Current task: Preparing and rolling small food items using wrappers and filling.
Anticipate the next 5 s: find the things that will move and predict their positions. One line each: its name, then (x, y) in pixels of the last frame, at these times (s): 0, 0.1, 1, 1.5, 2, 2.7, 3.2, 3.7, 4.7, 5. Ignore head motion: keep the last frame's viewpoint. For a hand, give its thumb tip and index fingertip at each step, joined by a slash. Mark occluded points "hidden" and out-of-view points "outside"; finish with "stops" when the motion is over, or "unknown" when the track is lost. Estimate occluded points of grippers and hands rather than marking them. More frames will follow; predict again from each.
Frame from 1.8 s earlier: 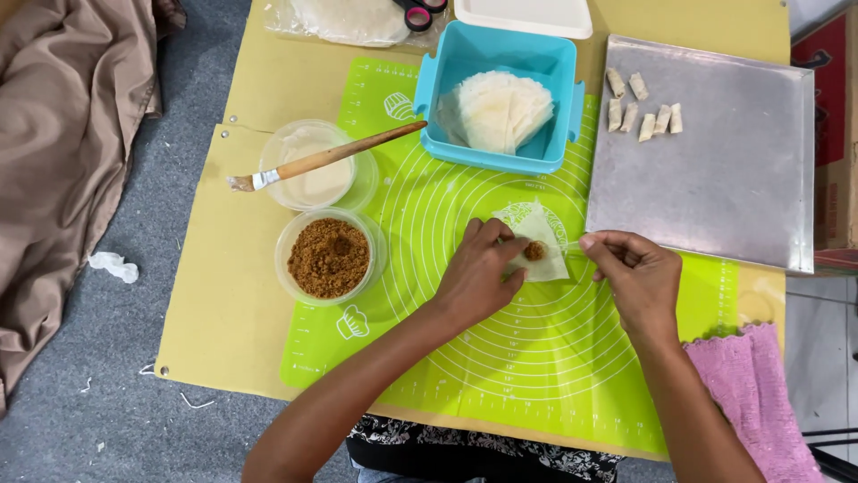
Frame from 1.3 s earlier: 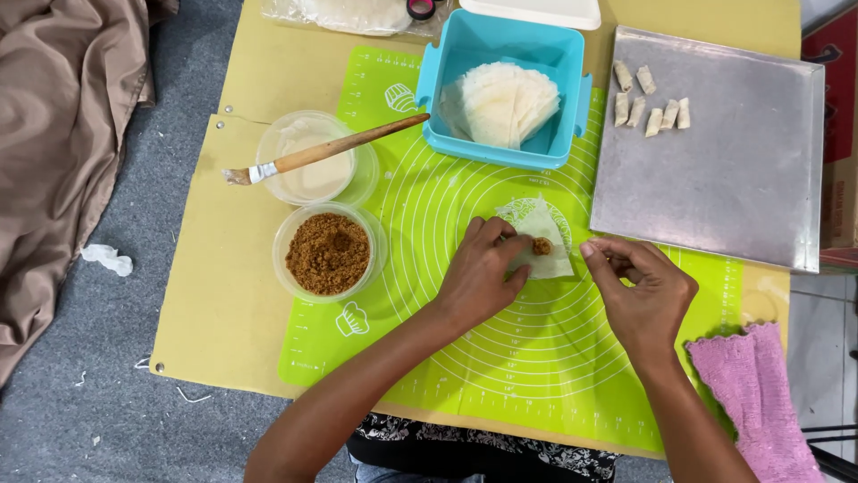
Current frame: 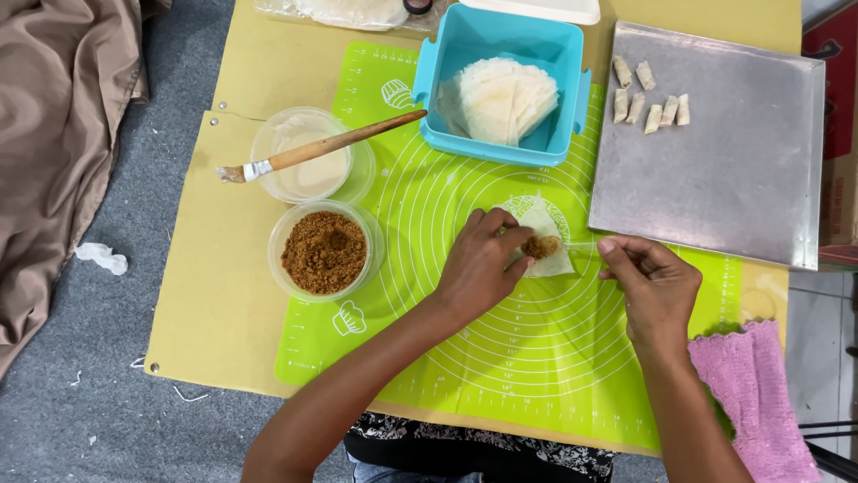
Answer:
small clear plastic spoon: (571, 246) (569, 247) (579, 238) (393, 226) (353, 226) stops
wooden-handled brush: (323, 145) (323, 145) (323, 145) (323, 145) (323, 145) (375, 137) (376, 153) (425, 153) (674, 235) (666, 244)
thin white pastry wrapper: (544, 243) (542, 243) (535, 245) (516, 248) (516, 248) (516, 248) (516, 248) (516, 248) (535, 247) (538, 246)
left hand: (527, 260)/(532, 234) (529, 262)/(535, 237) (529, 268)/(525, 237) (438, 282)/(439, 253) (439, 293)/(440, 257) (460, 300)/(468, 263) (464, 302)/(474, 265) (481, 300)/(492, 267) (513, 253)/(521, 216) (516, 248)/(520, 212)
right hand: (602, 242)/(611, 238) (599, 243)/(608, 239) (613, 239)/(623, 235) (410, 212)/(419, 194) (362, 172)/(372, 173) (377, 122)/(384, 133) (399, 131)/(388, 138) (462, 135)/(450, 141) (727, 236)/(714, 236) (715, 244)/(702, 247)

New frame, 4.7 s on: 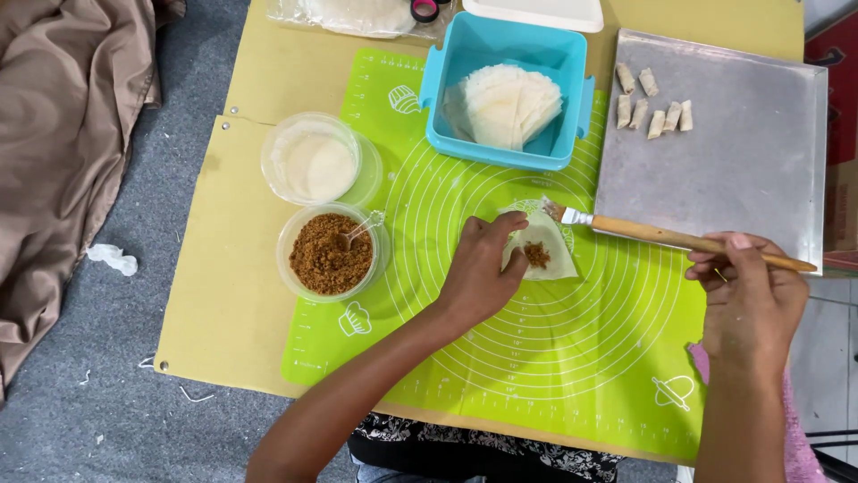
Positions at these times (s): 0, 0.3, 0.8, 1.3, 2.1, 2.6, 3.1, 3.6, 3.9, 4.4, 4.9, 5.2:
wooden-handled brush: (678, 239) (670, 248) (662, 245) (673, 244) (514, 158) (342, 141) (340, 148) (340, 148) (399, 132) (683, 210) (676, 220) (681, 226)
thin white pastry wrapper: (542, 248) (544, 247) (543, 247) (544, 248) (525, 227) stops
left hand: (519, 255)/(526, 219) (521, 251)/(526, 216) (522, 253)/(524, 216) (522, 254)/(525, 216) (503, 269)/(510, 227) (463, 257)/(461, 222) (466, 267)/(464, 239) (466, 265)/(464, 237) (504, 271)/(505, 234) (599, 346)/(618, 305) (589, 341)/(606, 304) (586, 344)/(603, 307)
right hand: (731, 239)/(718, 240) (719, 248)/(706, 251) (709, 244)/(697, 247) (721, 241)/(708, 244) (597, 150)/(571, 157) (384, 105)/(377, 127) (376, 126)/(375, 144) (380, 125)/(375, 139) (459, 105)/(449, 119) (739, 202)/(728, 213) (726, 215)/(717, 223) (734, 221)/(721, 228)

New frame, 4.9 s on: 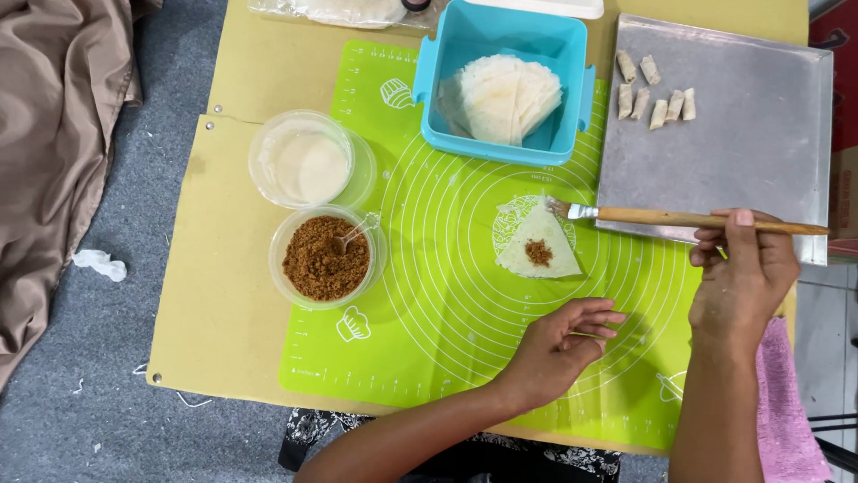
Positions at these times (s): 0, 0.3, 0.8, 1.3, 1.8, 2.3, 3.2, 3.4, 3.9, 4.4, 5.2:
wooden-handled brush: (686, 219) (692, 225) (578, 184) (321, 140) (322, 147) stops
thin white pastry wrapper: (540, 244) (540, 244) (540, 244) (540, 244) (540, 244) (542, 238) (560, 242) (563, 242) (566, 242) (564, 240) (552, 235)
left hand: (598, 345)/(615, 306) (595, 348)/(612, 309) (558, 299)/(561, 256) (469, 289)/(451, 216) (470, 290)/(452, 218) (493, 232)/(515, 214) (532, 244)/(549, 230) (536, 252)/(542, 246) (545, 276)/(554, 267) (547, 279)/(551, 266) (536, 290)/(545, 272)
right hand: (738, 212)/(729, 221) (747, 219)/(733, 226) (653, 173)/(626, 179) (358, 101)/(351, 115) (361, 116)/(365, 138) (509, 271)/(511, 263) (565, 264)/(565, 263) (571, 267)/(571, 265) (575, 264)/(581, 262) (576, 271)/(591, 270) (555, 277)/(545, 267)

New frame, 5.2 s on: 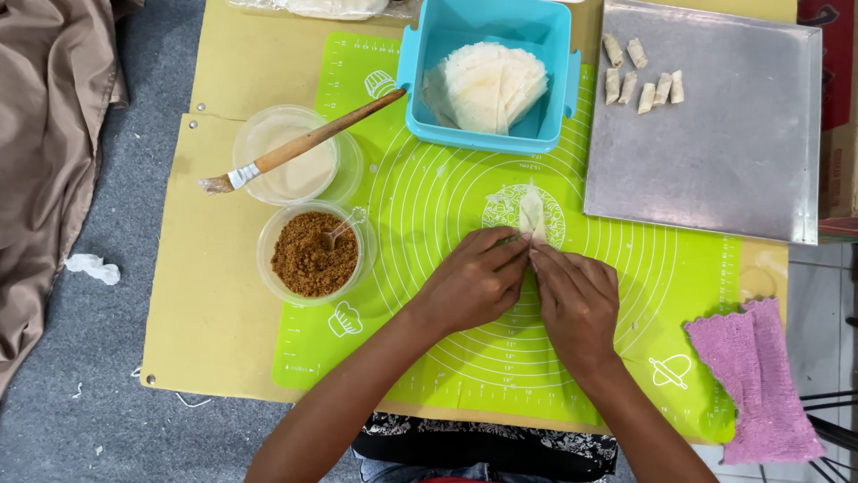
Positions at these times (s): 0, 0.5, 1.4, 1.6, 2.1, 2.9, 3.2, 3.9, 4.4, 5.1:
left hand: (522, 276)/(531, 258) (515, 271)/(534, 260) (529, 264)/(528, 268) (528, 263)/(529, 266) (534, 269)/(539, 271) (527, 253)/(520, 261) (525, 253)/(515, 254) (529, 250)/(523, 252) (524, 247)/(512, 248) (526, 244)/(520, 252)
right hand: (541, 262)/(530, 252) (568, 277)/(552, 250) (557, 263)/(541, 246) (558, 271)/(551, 270) (568, 272)/(560, 269) (554, 257)/(548, 251) (544, 256)/(545, 256) (547, 252)/(543, 243) (552, 246)/(548, 248) (545, 235)/(547, 238)

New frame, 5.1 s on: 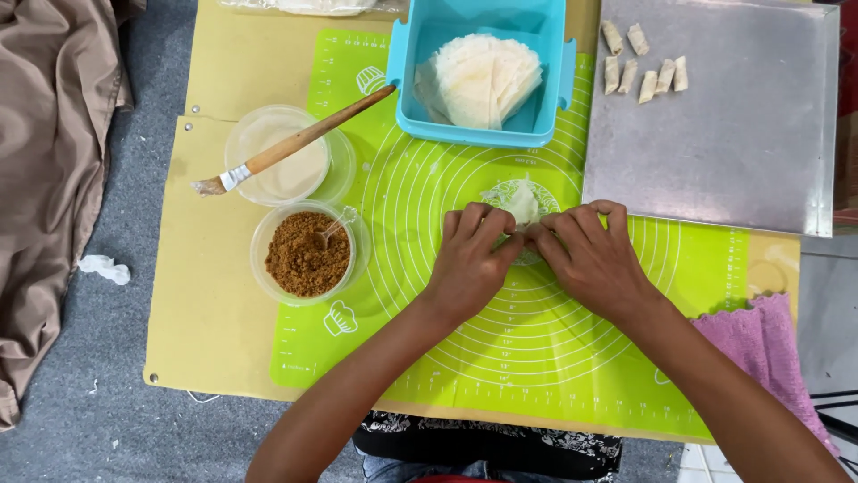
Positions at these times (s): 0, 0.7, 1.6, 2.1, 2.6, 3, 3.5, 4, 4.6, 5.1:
thin white pastry wrapper: (524, 208) (523, 206) (528, 204) (527, 201) (531, 204) (527, 202) (528, 198) (527, 195) stops
left hand: (519, 239)/(513, 247) (516, 232)/(511, 233) (520, 215)/(509, 231) (517, 215)/(511, 225) (525, 225)/(520, 224) (519, 217)/(520, 216) (514, 215)/(518, 215) (517, 214)/(516, 215) (515, 198)/(517, 209) (514, 194)/(519, 200)
right hand: (538, 230)/(541, 233) (536, 223)/(542, 225) (537, 227)/(543, 226) (537, 216)/(544, 220) (546, 225)/(542, 222) (544, 220)/(540, 218) (541, 214)/(538, 213) (545, 204)/(540, 203) stops

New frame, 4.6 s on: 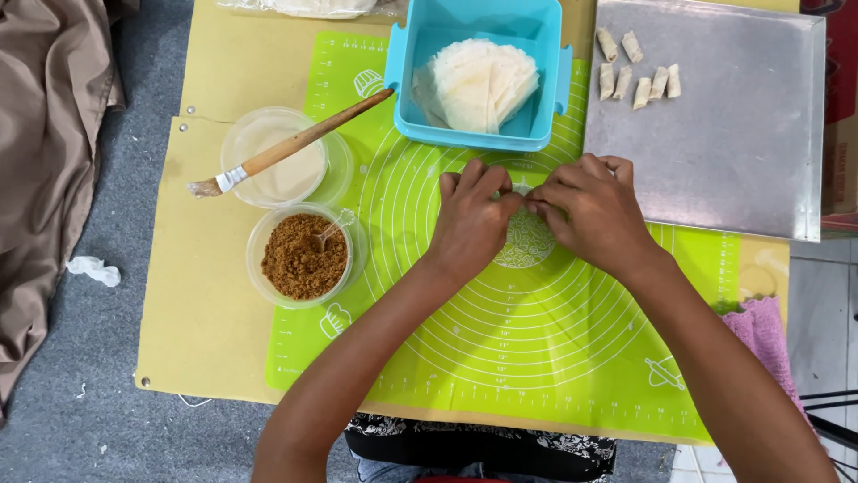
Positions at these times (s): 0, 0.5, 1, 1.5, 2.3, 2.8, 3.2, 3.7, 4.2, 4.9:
thin white pastry wrapper: (523, 196) (527, 195) (520, 196) (531, 178) (562, 180) (720, 76) (700, 91) (697, 92) stops
left hand: (510, 201)/(513, 212) (509, 198)/(514, 203) (510, 202)/(511, 199) (533, 196)/(520, 187) (554, 194)/(544, 181) (669, 202)/(682, 164) (692, 233)/(707, 199) (638, 215)/(647, 205) (494, 182)/(495, 170) (473, 178)/(469, 163)
right hand: (543, 206)/(536, 198) (539, 202)/(540, 203) (539, 200)/(537, 198) (547, 183)/(536, 179) (556, 195)/(553, 183) (707, 98)/(726, 83) (704, 103)/(713, 98) (662, 80)/(664, 76) (481, 87)/(489, 48) (478, 67)/(477, 61)

